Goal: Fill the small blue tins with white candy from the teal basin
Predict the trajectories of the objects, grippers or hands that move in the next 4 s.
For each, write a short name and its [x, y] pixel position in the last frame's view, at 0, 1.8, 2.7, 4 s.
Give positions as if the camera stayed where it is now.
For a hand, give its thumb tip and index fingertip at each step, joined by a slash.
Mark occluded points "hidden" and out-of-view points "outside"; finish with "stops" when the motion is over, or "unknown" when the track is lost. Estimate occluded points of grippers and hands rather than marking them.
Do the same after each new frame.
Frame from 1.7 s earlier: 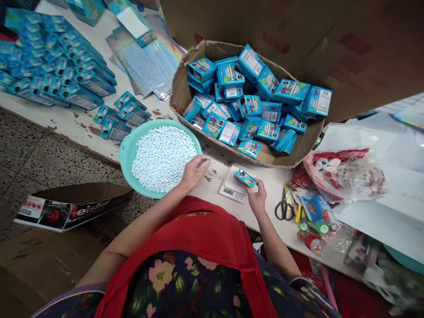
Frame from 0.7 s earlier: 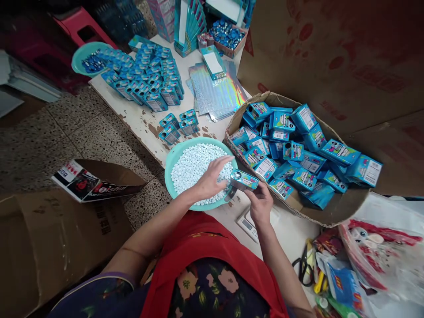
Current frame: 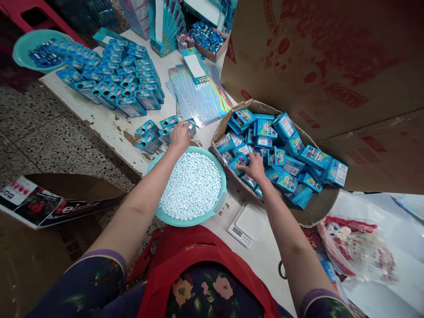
small blue candy tin: [239, 164] [247, 205] [207, 192] [206, 190]
right hand: [236, 165]/[243, 158] [257, 189]/[231, 186] [198, 193]/[205, 185] [199, 189]/[205, 182]

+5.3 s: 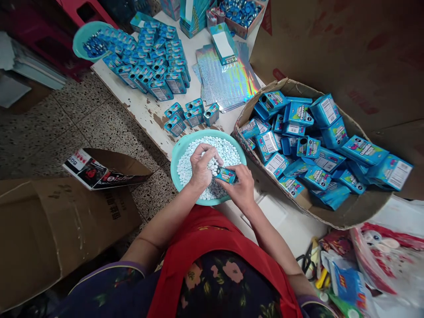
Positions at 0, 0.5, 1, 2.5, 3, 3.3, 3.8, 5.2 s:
small blue candy tin: [225, 176] [224, 173] [226, 176] [278, 219] [278, 218] [278, 218] [277, 214] [241, 180]
left hand: [215, 149]/[214, 155] [220, 148]/[217, 151] [219, 145]/[216, 152] [215, 165]/[214, 162] [215, 166]/[213, 163] [217, 166]/[215, 163] [248, 180]/[250, 178] [231, 166]/[234, 165]
right hand: [217, 177]/[224, 170] [217, 174]/[223, 168] [219, 176]/[225, 170] [279, 225]/[288, 219] [308, 245]/[300, 236] [304, 244]/[297, 234] [275, 218]/[282, 213] [240, 186]/[245, 177]

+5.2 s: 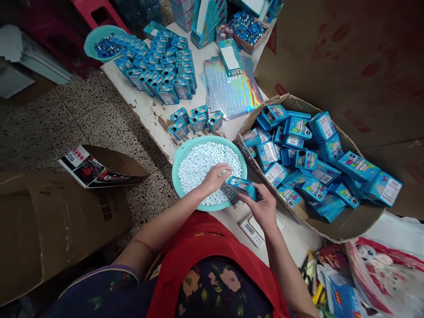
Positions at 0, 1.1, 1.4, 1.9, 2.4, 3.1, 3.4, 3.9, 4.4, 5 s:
small blue candy tin: [241, 187] [169, 110] stops
small blue candy tin: [268, 154] [265, 152] [284, 156] [257, 209] [250, 202] [266, 213] [233, 185] [228, 180] stops
left hand: [233, 173]/[235, 172] [170, 127]/[166, 120] [203, 172]/[198, 162] [215, 166]/[209, 163] [215, 166]/[210, 167] [206, 156]/[207, 160] [210, 153]/[214, 157] [221, 151]/[218, 154] [224, 150]/[220, 156] [222, 151]/[224, 165]
right hand: [241, 193]/[246, 184] [257, 153]/[273, 136] [267, 164]/[293, 142] [267, 206]/[254, 197] [259, 197]/[243, 196] [262, 215]/[268, 207] [230, 191]/[236, 181] [222, 183]/[228, 176] stops

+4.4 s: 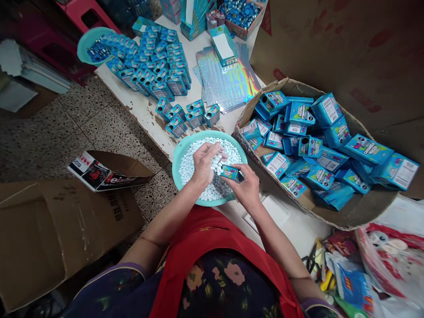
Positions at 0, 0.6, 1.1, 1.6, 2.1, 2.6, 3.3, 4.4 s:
small blue candy tin: [230, 172] [229, 172] [232, 175] [248, 177] [227, 176] [225, 174] [224, 174] [240, 183]
left hand: [220, 143]/[217, 150] [218, 145]/[222, 159] [201, 140]/[211, 152] [224, 163]/[222, 163] [210, 150]/[210, 152] [210, 145]/[209, 152] [208, 143]/[210, 157] [208, 146]/[210, 154]
right hand: [222, 177]/[228, 168] [222, 176]/[229, 168] [229, 180]/[236, 170] [243, 182]/[252, 172] [224, 180]/[229, 172] [218, 177]/[223, 169] [219, 177]/[225, 170] [237, 191]/[247, 180]

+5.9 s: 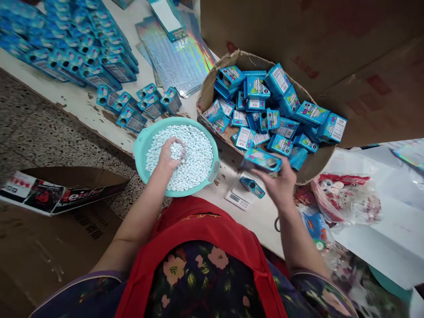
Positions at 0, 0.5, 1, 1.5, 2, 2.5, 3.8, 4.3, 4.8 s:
small blue candy tin: [261, 162] [206, 158] [189, 154] [192, 159] [191, 158] [191, 157] [214, 164] [190, 165] [191, 164]
left hand: [178, 137]/[179, 142] [167, 132]/[170, 139] [171, 137]/[174, 144] [160, 130]/[166, 136] [170, 127]/[172, 139] [171, 127]/[175, 137] [193, 149]/[189, 151] [164, 138]/[167, 144] [168, 133]/[172, 145]
right hand: [253, 166]/[266, 153] [208, 157]/[210, 147] [184, 159]/[193, 144] [188, 164]/[195, 153] [188, 163]/[193, 151] [188, 161]/[192, 151] [213, 167]/[219, 157] [191, 168]/[192, 159] [187, 168]/[190, 158]

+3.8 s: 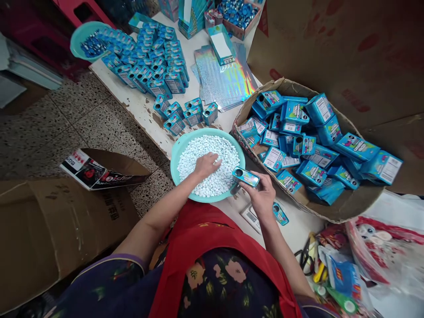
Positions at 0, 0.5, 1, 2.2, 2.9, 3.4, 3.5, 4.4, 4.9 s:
small blue candy tin: [246, 178] [223, 175] [224, 174] [229, 173] [240, 173] [227, 172] [227, 173] [315, 241] [303, 240]
left hand: [222, 160]/[218, 161] [209, 147]/[208, 153] [214, 144]/[213, 154] [216, 142]/[218, 151] [218, 150]/[214, 157] [211, 138]/[211, 152] [208, 135]/[209, 151] [222, 158]/[219, 157] [274, 215]/[280, 208]
right hand: [242, 181]/[249, 172] [221, 177]/[224, 169] [218, 177]/[223, 168] [223, 175]/[229, 166] [236, 178]/[244, 169] [222, 175]/[226, 166] [222, 176]/[227, 167] [312, 244]/[326, 247] [289, 234]/[313, 239]

